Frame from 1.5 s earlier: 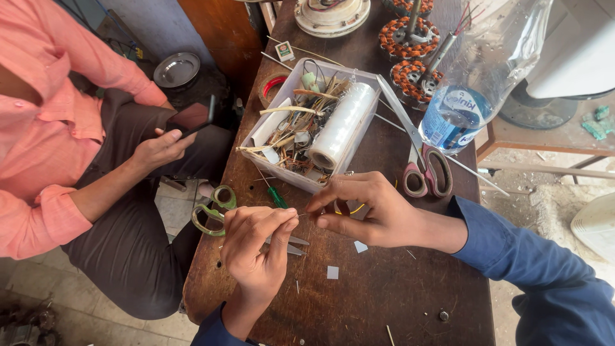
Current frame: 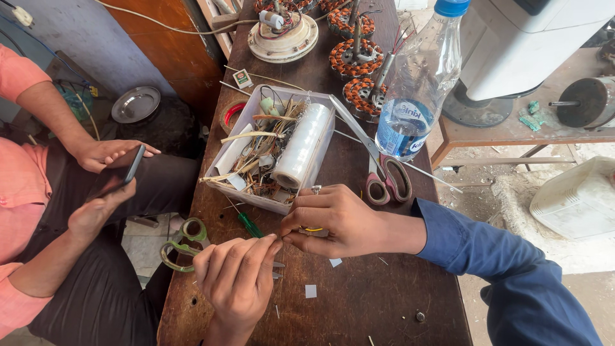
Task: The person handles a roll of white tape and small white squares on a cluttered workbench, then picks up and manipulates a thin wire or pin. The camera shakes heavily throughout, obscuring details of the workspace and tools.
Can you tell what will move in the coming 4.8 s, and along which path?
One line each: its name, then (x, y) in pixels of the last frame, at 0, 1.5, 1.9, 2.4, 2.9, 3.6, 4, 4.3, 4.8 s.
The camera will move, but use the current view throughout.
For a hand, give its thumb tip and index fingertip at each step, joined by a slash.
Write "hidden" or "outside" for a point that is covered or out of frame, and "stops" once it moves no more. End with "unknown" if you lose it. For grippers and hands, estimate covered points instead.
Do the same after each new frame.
thin metal wire: (281, 237) hidden hidden hidden (280, 222) (281, 235) stops
right hand: (290, 244)/(289, 232) (294, 238)/(289, 230) (299, 240)/(294, 233) (299, 237)/(294, 228) (300, 218)/(299, 209) (293, 237)/(289, 230) stops

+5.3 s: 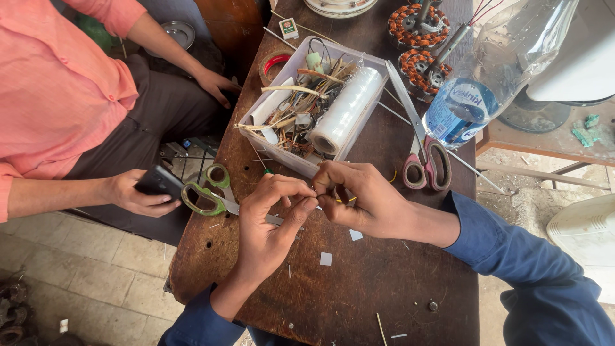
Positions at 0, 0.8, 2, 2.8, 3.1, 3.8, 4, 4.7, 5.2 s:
thin metal wire: (317, 196) (311, 189) hidden hidden (308, 204) (305, 208) hidden hidden hidden
left hand: (316, 202)/(311, 195) (308, 197)/(309, 194) (285, 184)/(290, 186) (305, 207)/(301, 210) (307, 206)/(301, 200) (302, 211)/(297, 206) (309, 210)/(303, 206) (304, 208)/(300, 206) (299, 216)/(293, 208)
right hand: (326, 203)/(325, 195) (320, 197)/(320, 184) (307, 222)/(293, 167) (322, 203)/(314, 194) (321, 210)/(319, 200) (323, 215)/(315, 203) (318, 211)/(317, 212) (319, 199)/(318, 200) (324, 216)/(314, 204)

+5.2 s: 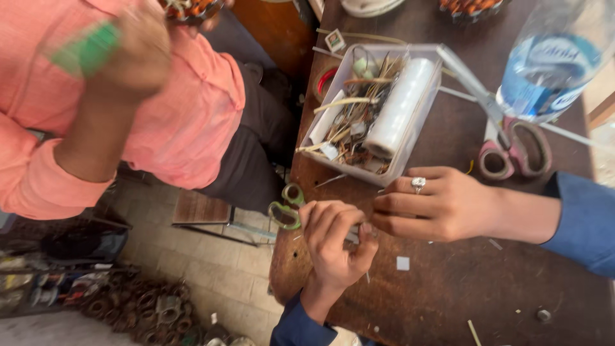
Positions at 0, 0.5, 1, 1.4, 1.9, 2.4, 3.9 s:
clear plastic water bottle with blue label: (557, 50) (557, 50) (557, 50) (557, 50) (557, 50) (557, 50) (376, 327)
left hand: (368, 225)/(362, 218) (365, 214)/(360, 211) (367, 219)/(361, 214) (367, 219)/(363, 215) (365, 215)/(363, 215) (350, 165)/(345, 160) outside
right hand: (393, 223)/(378, 213) (384, 221)/(374, 207) (399, 229)/(370, 211) (397, 223)/(371, 204) (378, 207)/(387, 217) (439, 183)/(438, 180) outside/(341, 299)

